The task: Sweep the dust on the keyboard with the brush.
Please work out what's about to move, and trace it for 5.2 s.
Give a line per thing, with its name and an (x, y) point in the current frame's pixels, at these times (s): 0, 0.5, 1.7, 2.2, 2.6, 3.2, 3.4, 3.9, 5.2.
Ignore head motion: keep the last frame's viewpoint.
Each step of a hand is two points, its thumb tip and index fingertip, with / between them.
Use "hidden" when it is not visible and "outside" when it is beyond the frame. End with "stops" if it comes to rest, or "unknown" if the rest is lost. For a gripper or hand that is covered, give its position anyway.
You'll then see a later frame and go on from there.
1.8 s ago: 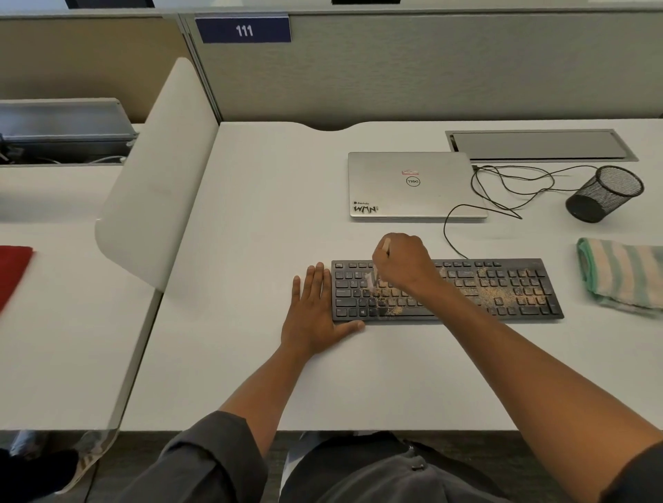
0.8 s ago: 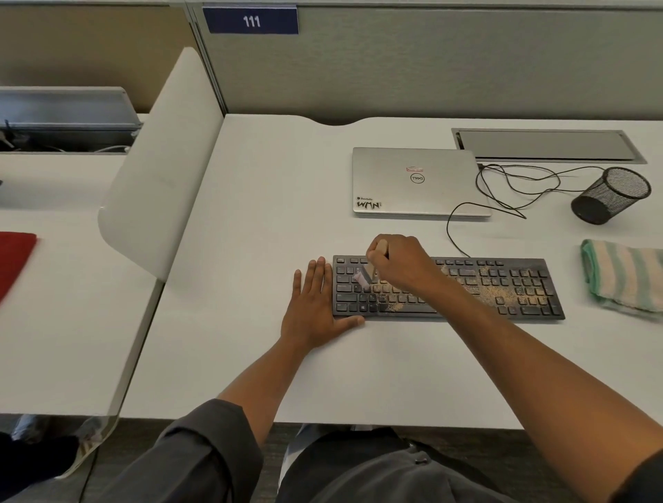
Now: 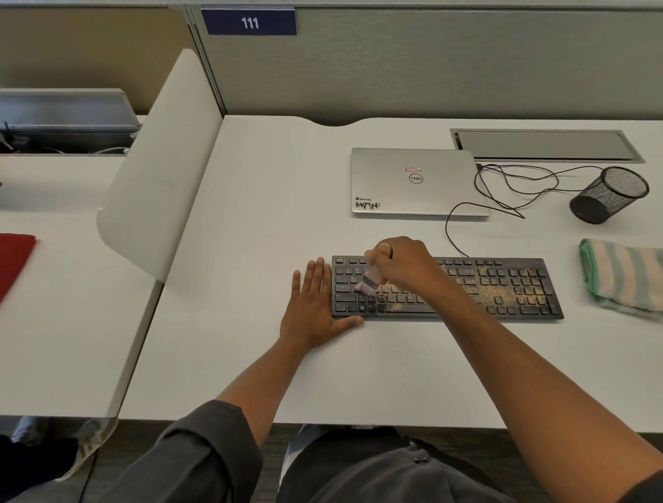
small wooden-handled brush: (373, 274) (380, 271) (383, 272) (382, 274) (381, 275) (379, 265) (382, 276) (382, 273) (382, 287)
right hand: (374, 253)/(372, 267) (381, 259)/(379, 268) (391, 273)/(379, 276) (398, 268)/(389, 271) (388, 264)/(389, 267) (389, 256)/(387, 262) (390, 262)/(389, 267) (392, 269)/(388, 269) (394, 284)/(387, 286)

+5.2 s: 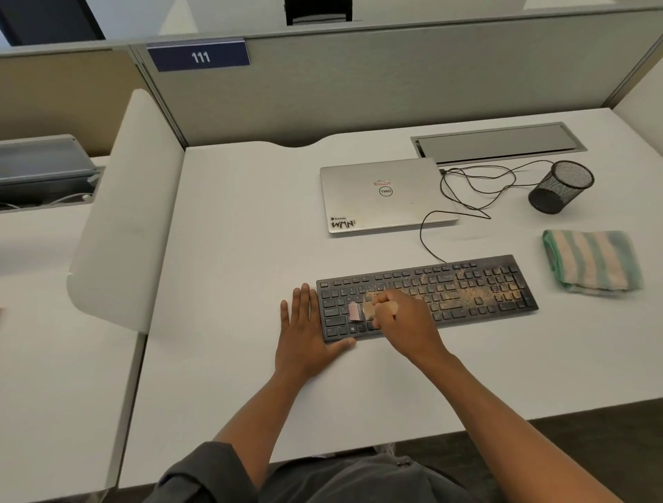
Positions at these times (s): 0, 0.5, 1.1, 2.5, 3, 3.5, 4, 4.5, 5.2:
small wooden-handled brush: (369, 309) (372, 306) (379, 303) (379, 309) (386, 324) (408, 310) (391, 310) (399, 306) (424, 318)
right hand: (381, 305)/(374, 307) (385, 301)/(376, 303) (387, 295)/(377, 299) (385, 296)/(380, 308) (391, 298)/(390, 317) (415, 293)/(414, 309) (400, 292)/(399, 309) (423, 285)/(410, 297) (443, 292)/(431, 307)

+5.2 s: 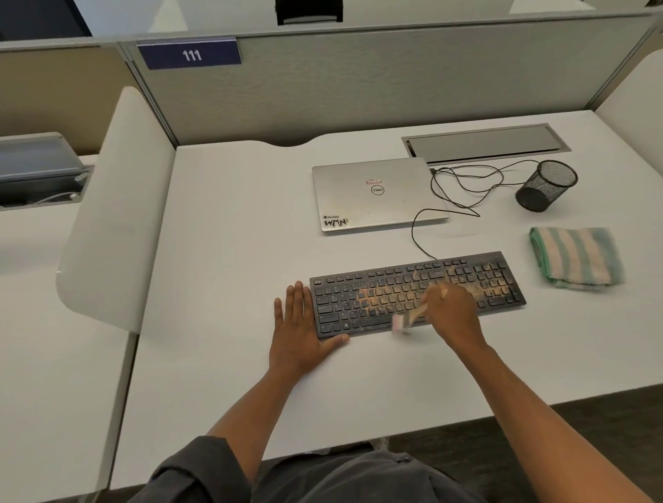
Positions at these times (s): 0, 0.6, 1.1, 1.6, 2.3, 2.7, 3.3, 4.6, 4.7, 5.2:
small wooden-handled brush: (415, 313) (426, 305) (421, 305) (402, 313) (406, 322) (424, 318) (446, 297) (367, 277) (364, 282) (365, 289)
right hand: (434, 287)/(423, 302) (436, 279)/(432, 295) (420, 283)/(425, 301) (408, 293)/(414, 310) (416, 304)/(415, 317) (436, 299)/(432, 309) (464, 279)/(459, 287) (373, 274)/(372, 272) (371, 277)/(369, 276) (371, 274)/(368, 277)

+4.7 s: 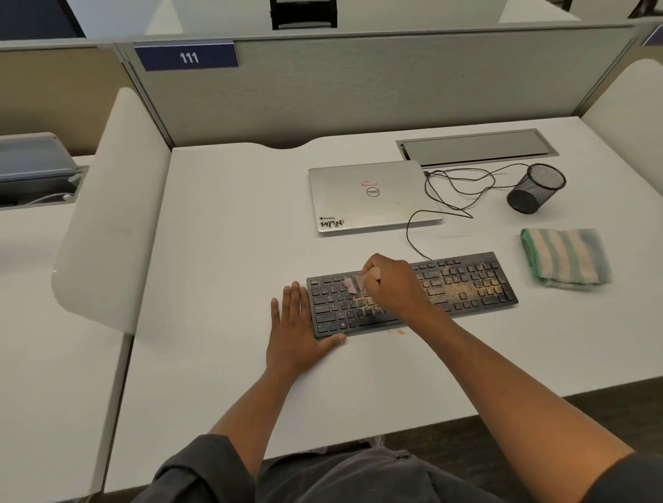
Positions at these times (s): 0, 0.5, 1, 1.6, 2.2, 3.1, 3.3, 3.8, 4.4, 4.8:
small wooden-handled brush: (362, 281) (362, 288) (363, 283) (363, 291) (374, 293) (365, 294) (354, 298) (360, 302) (343, 309) (360, 298)
right hand: (368, 276)/(366, 276) (368, 274)/(365, 276) (369, 272)/(366, 276) (371, 275)/(368, 279) (381, 277)/(377, 280) (372, 284)/(367, 287) (365, 291)/(360, 293) (364, 300)/(358, 300) (347, 307)/(344, 306) (370, 288)/(365, 295)

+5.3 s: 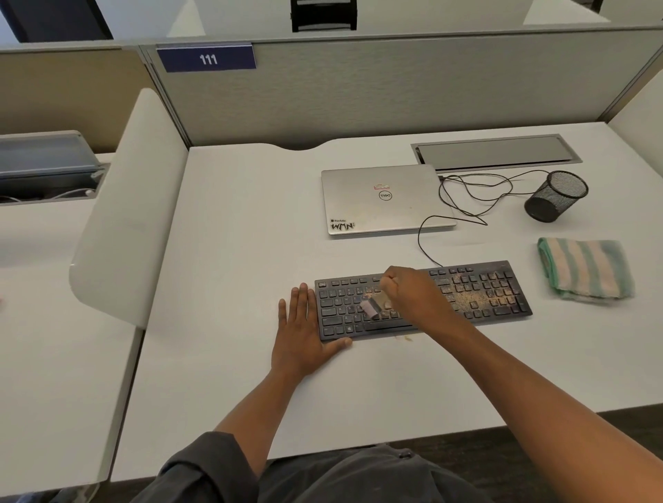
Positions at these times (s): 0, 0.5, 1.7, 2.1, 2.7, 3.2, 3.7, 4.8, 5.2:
small wooden-handled brush: (379, 300) (373, 278) (371, 271) (376, 265) (378, 276) (372, 285) (368, 279) (373, 287) (376, 301)
right hand: (389, 277)/(386, 290) (377, 270)/(375, 273) (367, 260)/(368, 272) (377, 252)/(380, 265) (380, 263)/(378, 266) (369, 263)/(368, 269) (367, 260)/(365, 266) (375, 270)/(374, 281) (376, 279)/(378, 291)

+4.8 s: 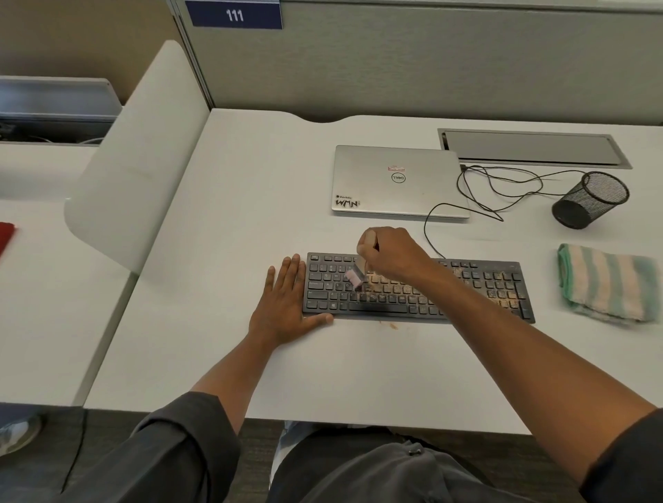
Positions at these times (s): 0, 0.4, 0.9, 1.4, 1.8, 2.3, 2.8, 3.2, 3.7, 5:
small wooden-handled brush: (360, 265) (361, 280) (367, 282) (364, 272) (362, 267) (360, 273) (362, 268) (365, 264) (357, 270) (388, 259)
right hand: (365, 248)/(362, 259) (364, 257)/(365, 270) (374, 258)/(374, 264) (371, 250)/(368, 253) (370, 244)/(365, 250) (367, 250)/(363, 256) (368, 254)/(364, 261) (373, 262)/(365, 263) (372, 271)/(363, 269) (394, 250)/(390, 257)

